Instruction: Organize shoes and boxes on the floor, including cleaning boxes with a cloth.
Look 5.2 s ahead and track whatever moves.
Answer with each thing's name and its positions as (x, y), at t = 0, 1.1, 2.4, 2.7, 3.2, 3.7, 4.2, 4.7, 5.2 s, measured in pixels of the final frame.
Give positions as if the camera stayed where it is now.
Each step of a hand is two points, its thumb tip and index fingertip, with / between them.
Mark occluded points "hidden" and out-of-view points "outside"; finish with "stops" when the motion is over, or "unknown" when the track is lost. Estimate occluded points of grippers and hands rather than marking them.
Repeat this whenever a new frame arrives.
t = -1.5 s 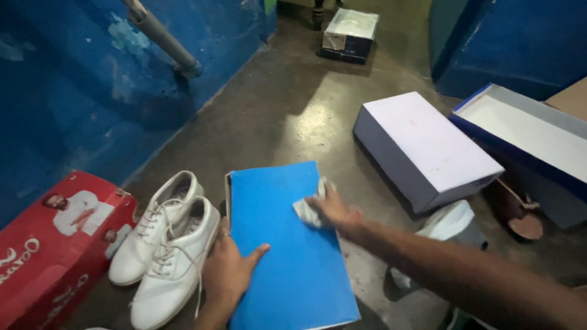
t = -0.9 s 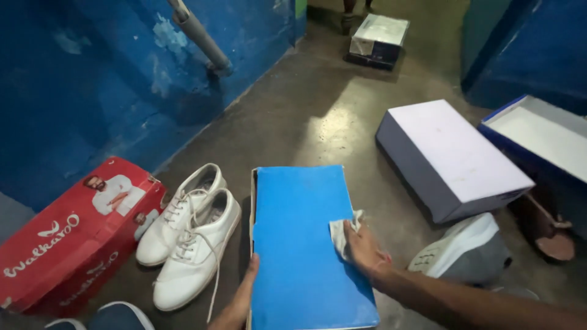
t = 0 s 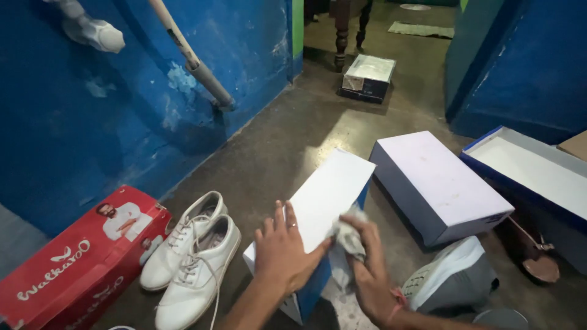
white shoebox with bright blue top: (316, 225) (329, 219) (309, 234) (313, 234) (312, 242) (312, 236) (328, 216) (316, 226) (327, 224)
small white cleaning cloth: (347, 243) (283, 223) (312, 184) (298, 218) (303, 191) (341, 163) (292, 214) (311, 182) (381, 173)
left hand: (325, 243)/(284, 201) (279, 238)/(269, 204) (333, 262)/(370, 247) (344, 274)/(381, 263) (283, 230)/(285, 190) (279, 225)/(281, 202) (283, 227)/(280, 200) (284, 224)/(282, 202) (309, 228)/(303, 208)
right hand: (350, 256)/(341, 219) (290, 266)/(286, 239) (320, 230)/(309, 194) (324, 257)/(303, 229) (310, 237)/(303, 208) (341, 192)/(338, 177) (304, 252)/(290, 224) (311, 223)/(306, 196) (377, 170)/(378, 162)

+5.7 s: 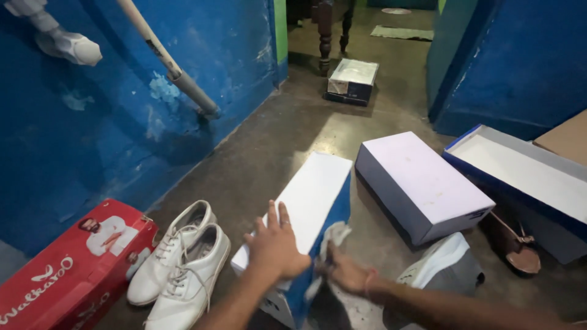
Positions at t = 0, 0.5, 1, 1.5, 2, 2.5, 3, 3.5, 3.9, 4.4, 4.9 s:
white shoebox with bright blue top: (303, 229) (308, 251) (298, 257) (294, 247) (294, 252) (306, 264) (309, 261) (315, 248) (306, 255) (303, 245) (305, 249)
small white cleaning cloth: (331, 246) (366, 238) (352, 270) (317, 190) (349, 258) (336, 215) (305, 232) (233, 200) (281, 202) (230, 230) (281, 177)
left hand: (304, 261)/(276, 202) (280, 268)/(268, 262) (283, 265)/(243, 253) (281, 264)/(238, 243) (281, 269)/(239, 249) (286, 285)/(254, 267) (268, 248)/(243, 239) (281, 255)/(246, 228) stops
right hand: (317, 265)/(327, 236) (366, 240)/(367, 218) (349, 261)/(349, 267) (303, 191)/(307, 198) (333, 256)/(330, 261) (324, 256)/(333, 225) (314, 264)/(302, 229) (239, 223)/(242, 206) (296, 196)/(296, 194) (230, 224)/(233, 222) (303, 174)/(308, 176)

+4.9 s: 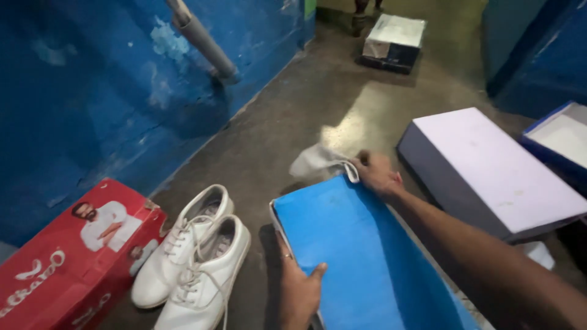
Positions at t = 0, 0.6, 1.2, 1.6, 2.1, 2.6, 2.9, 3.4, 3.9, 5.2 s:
white shoebox with bright blue top: (360, 261) (366, 258) (362, 252) (366, 267) (358, 269) (354, 237) (354, 238) (362, 254) (368, 226) hidden
small white cleaning cloth: (323, 162) (398, 213) (373, 168) (435, 254) (439, 285) (441, 237) (443, 273) (478, 261) (488, 199) outside
left hand: (326, 264)/(281, 230) (325, 265)/(283, 228) (328, 263)/(286, 225) (325, 265)/(285, 229) (318, 254)/(297, 242) (342, 284)/(323, 279) (271, 231)/(247, 227) (284, 247)/(281, 255) (236, 268)/(266, 265) unknown
right hand: (350, 160)/(356, 163) (401, 218)/(392, 210) (370, 176)/(357, 194) (437, 269)/(421, 270) (448, 294)/(446, 273) (446, 236)/(450, 227) (443, 276)/(446, 262) (435, 261)/(429, 274) (470, 250)/(449, 217) unknown

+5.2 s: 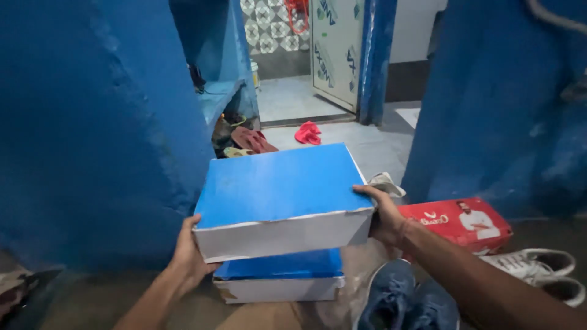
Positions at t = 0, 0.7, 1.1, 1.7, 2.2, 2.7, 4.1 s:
white shoebox with bright blue top: (283, 202) (285, 220) (285, 217) (285, 217) (285, 217) (285, 217) hidden
small white cleaning cloth: (386, 186) (350, 190) (374, 184) (487, 218) outside outside outside
left hand: (196, 216)/(215, 227) (230, 221)/(212, 221) (278, 208)/(250, 181) (437, 239)/(420, 195) (580, 271)/(560, 216) outside outside
right hand: (357, 186)/(349, 202) (341, 211)/(358, 197) (375, 191)/(385, 184) (484, 204)/(481, 194) outside outside outside

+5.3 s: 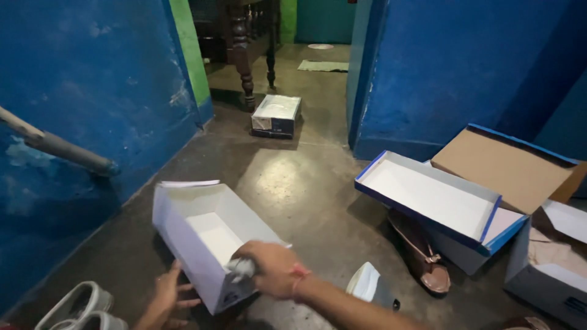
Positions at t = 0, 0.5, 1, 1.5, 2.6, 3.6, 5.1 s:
small white cleaning cloth: (240, 268) (427, 229) (376, 248) (272, 253) outside outside (136, 324)
pale lavender shoebox base: (218, 240) (211, 255) (200, 262) (177, 278) outside outside outside
dark blue box lid with white interior: (427, 197) (431, 197) (391, 209) (289, 230) (286, 242) stops
left hand: (181, 266)/(172, 276) (239, 283)/(210, 261) (210, 321)/(212, 313) outside outside outside outside
right hand: (256, 282)/(237, 262) (432, 232)/(431, 203) (385, 254)/(385, 243) (282, 255)/(283, 246) outside outside outside

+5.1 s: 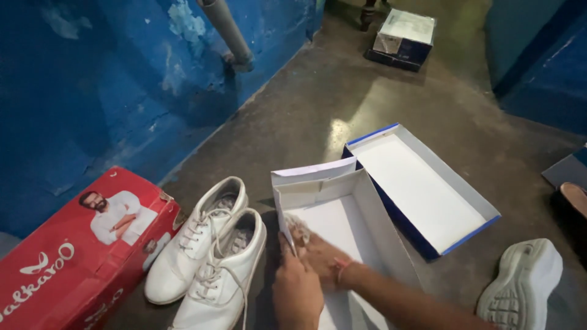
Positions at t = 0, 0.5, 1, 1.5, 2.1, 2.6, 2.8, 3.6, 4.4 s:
small white cleaning cloth: (297, 231) (338, 209) (347, 215) (324, 244) (301, 247) outside hidden hidden hidden
pale lavender shoebox base: (339, 248) (341, 252) (342, 254) (341, 256) (343, 262) (343, 272) (346, 272) (344, 272) (345, 260)
right hand: (296, 274)/(283, 243) (307, 244)/(323, 209) (318, 241)/(337, 210) (312, 290)/(315, 243) (301, 302)/(290, 259) outside outside/(385, 326) outside/(317, 324) (304, 256)/(303, 247)

